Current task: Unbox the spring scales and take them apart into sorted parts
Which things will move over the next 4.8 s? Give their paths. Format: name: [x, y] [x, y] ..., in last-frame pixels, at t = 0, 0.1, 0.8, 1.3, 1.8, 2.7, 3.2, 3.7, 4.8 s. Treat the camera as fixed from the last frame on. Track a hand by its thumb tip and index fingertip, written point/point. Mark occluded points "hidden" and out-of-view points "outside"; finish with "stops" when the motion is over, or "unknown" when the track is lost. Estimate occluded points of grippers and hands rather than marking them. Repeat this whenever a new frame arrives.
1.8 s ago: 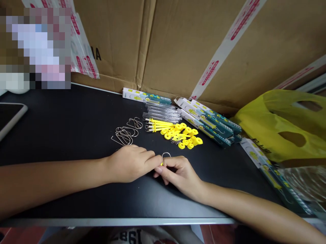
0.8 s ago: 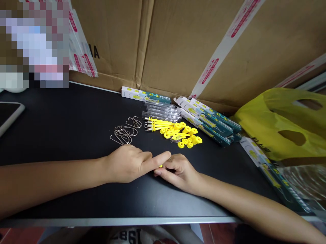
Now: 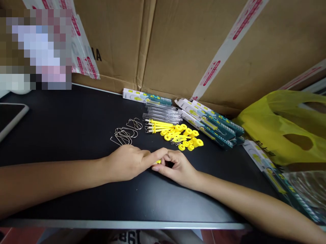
metal wire hook: hidden hidden [166, 158] [166, 158] [164, 153] [159, 145] [157, 141] [132, 130] hidden
yellow rod with metal spring: [158, 162] [159, 162] [159, 165] [160, 164] [159, 161] [153, 145] [156, 156] [160, 173] [157, 152]
left hand: [150, 160]/[164, 151] [150, 160]/[164, 150] [152, 163]/[154, 161] [152, 162]/[155, 160] [154, 161]/[153, 159] [154, 152]/[150, 151] [156, 159]/[151, 158] [156, 172]/[153, 167] [156, 163]/[159, 146]
right hand: [153, 167]/[167, 170] [153, 167]/[168, 171] [156, 171]/[171, 177] [157, 170]/[172, 179] [154, 168]/[161, 178] [154, 189]/[165, 197] [156, 152]/[165, 158] [130, 132]/[134, 135] [170, 145]/[174, 156]

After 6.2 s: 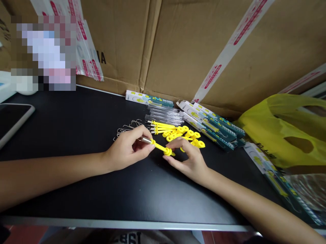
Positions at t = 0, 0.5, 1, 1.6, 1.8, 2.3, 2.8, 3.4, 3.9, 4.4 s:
yellow rod with metal spring: [157, 146] [157, 146] [161, 151] [161, 149] [163, 151] [169, 135] [165, 121] [165, 123] hidden hidden
yellow plastic end cap: [168, 152] [181, 136] [194, 137] hidden hidden hidden hidden hidden hidden hidden
left hand: [153, 146]/[150, 143] [148, 140]/[140, 140] [155, 144]/[147, 146] [157, 148]/[153, 145] [157, 150]/[156, 146] [153, 147]/[154, 127] [153, 156]/[157, 156] [156, 169]/[152, 171] stops
right hand: [165, 156]/[168, 151] [179, 138]/[182, 135] [192, 141]/[189, 137] [188, 142]/[186, 140] [174, 157]/[173, 152] [178, 140]/[175, 137] [171, 122]/[168, 119] [174, 114]/[172, 114] [163, 100]/[160, 98] [157, 103]/[157, 99]

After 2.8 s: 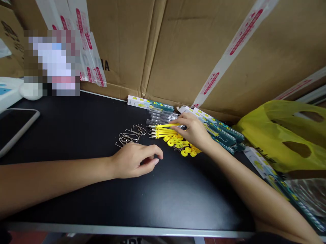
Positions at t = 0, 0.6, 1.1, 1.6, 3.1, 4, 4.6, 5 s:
long white and teal box: [151, 104] [151, 104] [151, 104] [151, 104] [141, 173] [131, 172] stops
left hand: [156, 160]/[160, 160] [159, 173]/[154, 175] [159, 174]/[152, 175] [159, 173]/[152, 175] [154, 147]/[170, 152] [152, 174]/[162, 161] [147, 170]/[160, 162] [150, 172]/[159, 160]
right hand: [172, 126]/[169, 124] [175, 119]/[173, 119] [164, 105]/[161, 103] [158, 108]/[158, 104] [195, 165]/[192, 168] [179, 177]/[174, 165] [177, 179]/[175, 167] [181, 172]/[182, 164]

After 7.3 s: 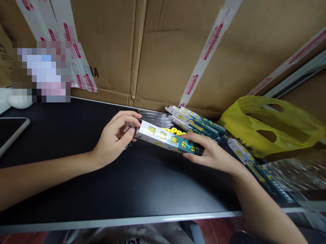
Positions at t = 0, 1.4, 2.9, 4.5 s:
long white and teal box: [168, 140] [169, 139] [178, 133] [218, 126]
left hand: [134, 128]/[138, 129] [136, 140]/[146, 143] [139, 144]/[145, 142] [147, 156]/[146, 157]
right hand: [184, 154]/[177, 139] [181, 145]/[181, 133] [212, 131]/[205, 123] [278, 105]/[260, 106]

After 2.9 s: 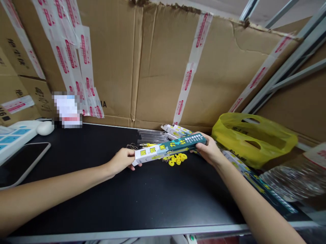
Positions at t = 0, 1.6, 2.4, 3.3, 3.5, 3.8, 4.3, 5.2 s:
long white and teal box: [171, 148] [205, 140] [193, 132] stops
clear and yellow spring scale: hidden [158, 160] [160, 161] [161, 165] [160, 161] [158, 162] [151, 172] [147, 172]
left hand: [140, 159]/[145, 158] [147, 169]/[146, 170] [143, 163]/[140, 168] [147, 167]/[144, 170] [144, 165]/[143, 166] [142, 165]/[141, 167] [149, 179]/[158, 166] [147, 175]/[151, 164]
right hand: [195, 144]/[192, 139] [241, 122]/[230, 123] [214, 130]/[219, 130] [163, 174]/[161, 158] [183, 149]/[176, 154] [178, 149]/[180, 154] [167, 160]/[164, 162] [167, 166]/[161, 161]

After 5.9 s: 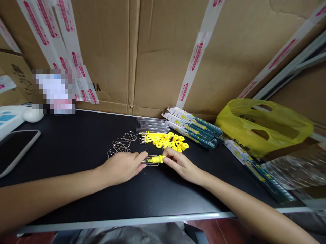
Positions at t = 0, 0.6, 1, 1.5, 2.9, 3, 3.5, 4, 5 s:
right hand: [163, 158]/[166, 164] [166, 166]/[166, 160] [165, 160]/[166, 165] [166, 167]/[166, 159] [165, 167]/[165, 162] [165, 170]/[165, 161] [165, 166]/[166, 164] [165, 160]/[168, 167] [165, 167]/[168, 164]

